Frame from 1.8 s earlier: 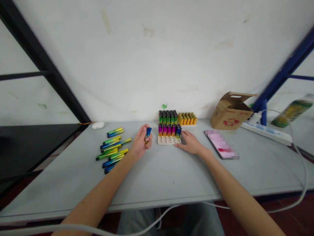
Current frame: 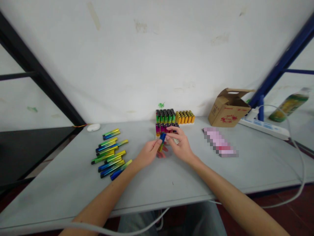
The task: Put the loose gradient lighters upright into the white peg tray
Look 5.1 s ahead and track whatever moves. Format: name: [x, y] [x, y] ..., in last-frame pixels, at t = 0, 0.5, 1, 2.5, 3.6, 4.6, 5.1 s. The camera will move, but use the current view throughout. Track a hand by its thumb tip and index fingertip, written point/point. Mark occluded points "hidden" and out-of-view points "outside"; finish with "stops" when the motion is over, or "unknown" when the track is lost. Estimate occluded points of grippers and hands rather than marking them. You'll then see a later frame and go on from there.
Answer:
blue-yellow gradient lighter: [161, 142] [163, 145] [159, 140] [146, 132] [147, 134] [143, 138] [143, 138]
left hand: [164, 140]/[167, 147] [164, 142]/[166, 152] [161, 137]/[161, 133] [152, 133]/[149, 127] [154, 134]/[149, 125] [143, 130]/[143, 141] [143, 132]/[144, 141]
right hand: [167, 137]/[163, 138] [167, 137]/[164, 140] [169, 133]/[165, 134] [177, 130]/[174, 132] [176, 131]/[173, 134] stops

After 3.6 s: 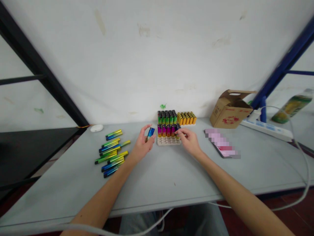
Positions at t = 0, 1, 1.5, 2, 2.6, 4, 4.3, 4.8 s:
blue-yellow gradient lighter: [150, 134] [146, 139] [146, 139] [146, 139] [145, 139] [162, 141] [164, 143] [177, 133]
left hand: [157, 135]/[152, 126] [146, 131]/[146, 142] [145, 132]/[147, 141] [145, 131]/[147, 143] [145, 132]/[146, 142] [167, 146]/[166, 137] [170, 149]/[158, 128] [160, 144]/[160, 144]
right hand: [178, 132]/[175, 135] [177, 133]/[174, 136] [177, 134]/[174, 137] [177, 134]/[173, 137] [176, 135]/[173, 138] [168, 141]/[166, 141] [168, 140]/[167, 137] [179, 131]/[177, 127]

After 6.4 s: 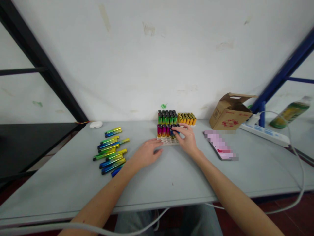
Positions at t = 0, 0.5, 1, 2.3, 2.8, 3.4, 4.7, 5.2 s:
blue-yellow gradient lighter: [123, 142] [123, 142] [123, 142] [123, 142] [124, 140] [129, 140] [147, 133] [166, 141]
left hand: [161, 150]/[165, 144] [162, 150]/[164, 144] [161, 150]/[164, 144] [152, 139]/[150, 139] [149, 138]/[144, 140] [150, 142]/[148, 139] [146, 136]/[147, 132] [165, 147]/[161, 144]
right hand: [174, 132]/[171, 129] [176, 131]/[174, 128] [177, 133]/[176, 124] [174, 137]/[178, 122] [174, 137]/[178, 122] [174, 136]/[179, 121] [173, 137]/[181, 123] [166, 143]/[165, 145]

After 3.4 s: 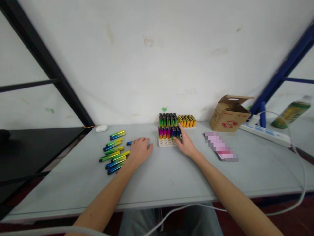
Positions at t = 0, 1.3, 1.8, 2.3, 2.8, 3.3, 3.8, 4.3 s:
blue-yellow gradient lighter: [132, 142] [149, 135] [166, 142] [175, 137] [171, 140] [163, 145] [151, 140] [148, 136]
left hand: [151, 143]/[150, 141] [147, 139]/[148, 135] [166, 149]/[162, 146] [163, 147]/[162, 150] [163, 147]/[163, 148] [164, 151]/[165, 147] [154, 135]/[155, 138] [153, 135]/[151, 130]
right hand: [175, 138]/[178, 124] [174, 139]/[181, 125] [166, 145]/[166, 147] [175, 133]/[171, 135] [171, 137]/[166, 135] [164, 148]/[163, 141] [174, 137]/[169, 139] [171, 139]/[169, 138]

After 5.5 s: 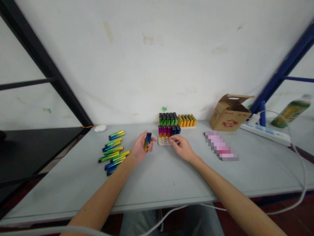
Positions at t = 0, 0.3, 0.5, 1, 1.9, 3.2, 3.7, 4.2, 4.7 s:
blue-yellow gradient lighter: [148, 141] [147, 141] [148, 141] [149, 142] [149, 142] [163, 147] [163, 149] [163, 148] [156, 141]
left hand: [148, 131]/[154, 140] [147, 130]/[148, 146] [148, 131]/[148, 146] [149, 133]/[150, 145] [145, 131]/[152, 142] [165, 143]/[167, 150] [166, 144]/[168, 152] [166, 145]/[166, 153] [163, 141]/[161, 143]
right hand: [170, 140]/[168, 141] [170, 141]/[168, 141] [170, 141]/[168, 142] [170, 141]/[168, 140] [170, 142]/[167, 141] [167, 141]/[165, 144] [168, 141]/[165, 145] [168, 142]/[165, 146] [171, 139]/[168, 142]

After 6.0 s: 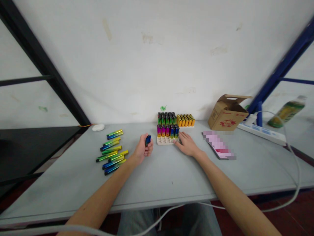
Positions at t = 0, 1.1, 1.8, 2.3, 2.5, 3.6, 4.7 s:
blue-yellow gradient lighter: [148, 141] [146, 140] [148, 141] [153, 139] [155, 140] [167, 138] [169, 133]
left hand: [149, 133]/[148, 145] [145, 133]/[147, 144] [147, 134]/[149, 145] [155, 135]/[159, 139] [159, 137]/[161, 139] [165, 146]/[162, 139] [157, 142]/[158, 146]
right hand: [174, 141]/[177, 133] [173, 142]/[176, 133] [174, 142]/[176, 133] [174, 140]/[176, 133] [174, 141]/[176, 134] [170, 136]/[171, 132] [171, 132]/[170, 129]

